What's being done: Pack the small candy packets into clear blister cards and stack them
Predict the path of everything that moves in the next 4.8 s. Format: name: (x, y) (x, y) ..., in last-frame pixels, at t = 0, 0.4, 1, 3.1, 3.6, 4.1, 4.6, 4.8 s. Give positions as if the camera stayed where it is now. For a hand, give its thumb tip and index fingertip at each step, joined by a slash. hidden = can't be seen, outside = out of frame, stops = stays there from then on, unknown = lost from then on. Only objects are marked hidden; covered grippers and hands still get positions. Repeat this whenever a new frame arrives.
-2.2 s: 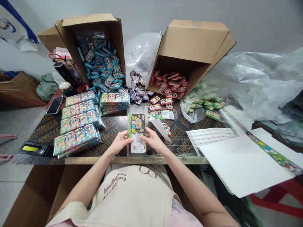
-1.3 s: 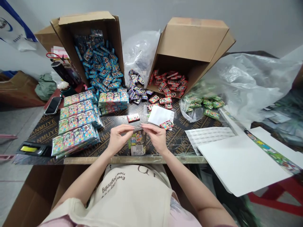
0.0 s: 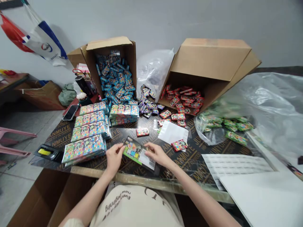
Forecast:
clear sleeve with printed card: (139, 154) (148, 164) (148, 164) (136, 155) (132, 153) (130, 152) (133, 152) (133, 150)
blue candy packet: hidden hidden hidden (170, 156) (157, 156) (155, 158) hidden hidden
left hand: (124, 147)/(124, 146) (150, 166)/(151, 150) (156, 162)/(159, 157) unknown
right hand: (143, 153)/(143, 150) (135, 102)/(132, 98) (133, 108)/(131, 97) (165, 162)/(179, 145) (155, 165)/(157, 144) (153, 168)/(153, 147) (150, 164)/(154, 145) (152, 143)/(155, 130)

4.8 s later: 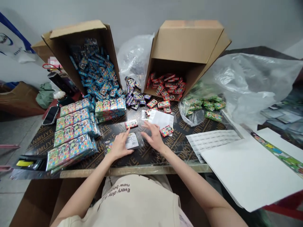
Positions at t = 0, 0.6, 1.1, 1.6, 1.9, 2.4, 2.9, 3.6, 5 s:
clear sleeve with printed card: (123, 143) (123, 145) (124, 149) (119, 149) (121, 147) (125, 146) (123, 149) (119, 152) (119, 153)
purple candy packet: hidden hidden (137, 148) (137, 146) (142, 142) (141, 145) (139, 147) hidden hidden
red candy packet: (167, 131) (167, 131) (167, 131) (167, 131) (167, 131) (167, 131) (166, 131) (142, 143) (138, 150)
left hand: (132, 150)/(131, 129) (134, 151)/(133, 135) (132, 142)/(134, 137) (138, 143)/(137, 143) (136, 146)/(134, 140) (130, 155)/(128, 132) (129, 156)/(130, 137) (142, 147)/(145, 145) (143, 152)/(143, 147)
right hand: (140, 133)/(141, 120) (132, 109)/(133, 99) (139, 152)/(127, 135) (135, 154)/(135, 133) (143, 150)/(143, 133) (140, 156)/(142, 131) (159, 136)/(168, 122) (140, 154)/(141, 132) (134, 161)/(132, 139)

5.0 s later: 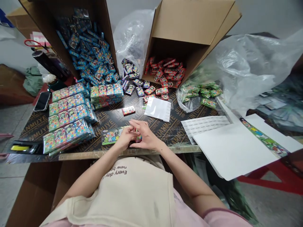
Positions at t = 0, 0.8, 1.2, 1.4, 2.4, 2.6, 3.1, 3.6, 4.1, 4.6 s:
clear sleeve with printed card: (117, 136) (123, 134) (123, 131) (122, 135) (121, 137) (120, 137) (126, 135) (136, 132) stops
green candy packet: hidden hidden hidden (187, 98) (138, 128) (138, 128) (141, 134) hidden hidden hidden
left hand: (141, 134)/(141, 131) (128, 143)/(127, 121) (130, 138)/(126, 118) (131, 139)/(131, 123) (140, 128)/(138, 132) (136, 128)/(135, 129) (129, 143)/(128, 121) unknown
right hand: (132, 143)/(130, 122) (140, 142)/(139, 121) (139, 135)/(140, 119) (181, 103)/(186, 95) (147, 138)/(148, 113) (140, 138)/(140, 117) (142, 142)/(141, 120) (141, 113)/(144, 109) (142, 117)/(144, 111) (142, 118)/(142, 117)

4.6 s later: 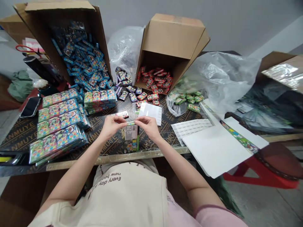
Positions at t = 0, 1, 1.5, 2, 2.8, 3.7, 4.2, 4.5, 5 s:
clear sleeve with printed card: (131, 136) (135, 138) (134, 139) (122, 135) (122, 134) (123, 135) (125, 138) (124, 138) (123, 139)
small white sticker sheet: (151, 113) (151, 113) (150, 113) (150, 132) (155, 135) stops
red candy packet: hidden hidden hidden hidden (142, 122) (150, 136) stops
left hand: (129, 124)/(127, 123) (132, 128)/(134, 128) (131, 130)/(133, 132) (113, 123)/(112, 122) (112, 123)/(113, 123) (115, 125)/(116, 124) (122, 128)/(124, 128) (122, 128)/(123, 129) (121, 128)/(121, 129)
right hand: (134, 121)/(135, 121) (141, 129)/(138, 129) (157, 119)/(164, 112) (154, 122)/(152, 117) (139, 125)/(140, 114) (153, 122)/(152, 122) (155, 120)/(155, 121) (141, 115)/(143, 114) (120, 126)/(119, 118)

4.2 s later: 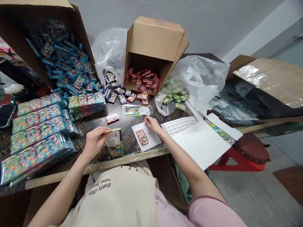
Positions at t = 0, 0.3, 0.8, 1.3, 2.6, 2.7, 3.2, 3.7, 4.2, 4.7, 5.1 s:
clear sleeve with printed card: (115, 143) (105, 147) (99, 150) (105, 149) (110, 145) (108, 146) (103, 149) (100, 151) (100, 153) (94, 154) (102, 149)
left hand: (111, 133)/(112, 133) (111, 133)/(112, 134) (109, 133)/(109, 135) (109, 133)/(112, 130) (115, 132)/(116, 128) (115, 131)/(116, 128) (115, 133)/(116, 130) (114, 136)/(116, 135) (110, 136)/(112, 135) (116, 136)/(110, 138) (116, 141)/(114, 135)
right hand: (146, 121)/(146, 122) (130, 118)/(132, 117) (109, 131)/(107, 123) (118, 121)/(117, 117) (139, 124)/(139, 125) (140, 123)/(140, 124) (119, 128)/(124, 120) (122, 125)/(124, 121) (111, 128)/(110, 123) (112, 133)/(107, 125) (114, 126)/(113, 122)

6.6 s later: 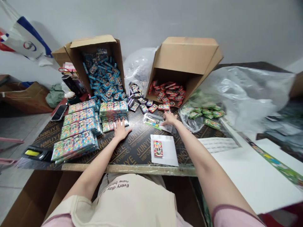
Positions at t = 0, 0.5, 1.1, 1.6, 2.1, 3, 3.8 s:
clear sleeve with printed card: (158, 122) (140, 143) (119, 139) (125, 147) (130, 144) (131, 142) (138, 147)
left hand: (131, 128)/(123, 119) (128, 126)/(139, 132) (126, 138)/(136, 134) (135, 154)/(139, 141) (134, 143)/(132, 149) (130, 131)/(134, 132) (137, 142)/(136, 140)
right hand: (162, 124)/(164, 119) (148, 128)/(148, 132) (134, 138)/(140, 131) (133, 151)/(135, 143) (136, 138)/(136, 136) (139, 135)/(138, 134) (144, 141)/(143, 139)

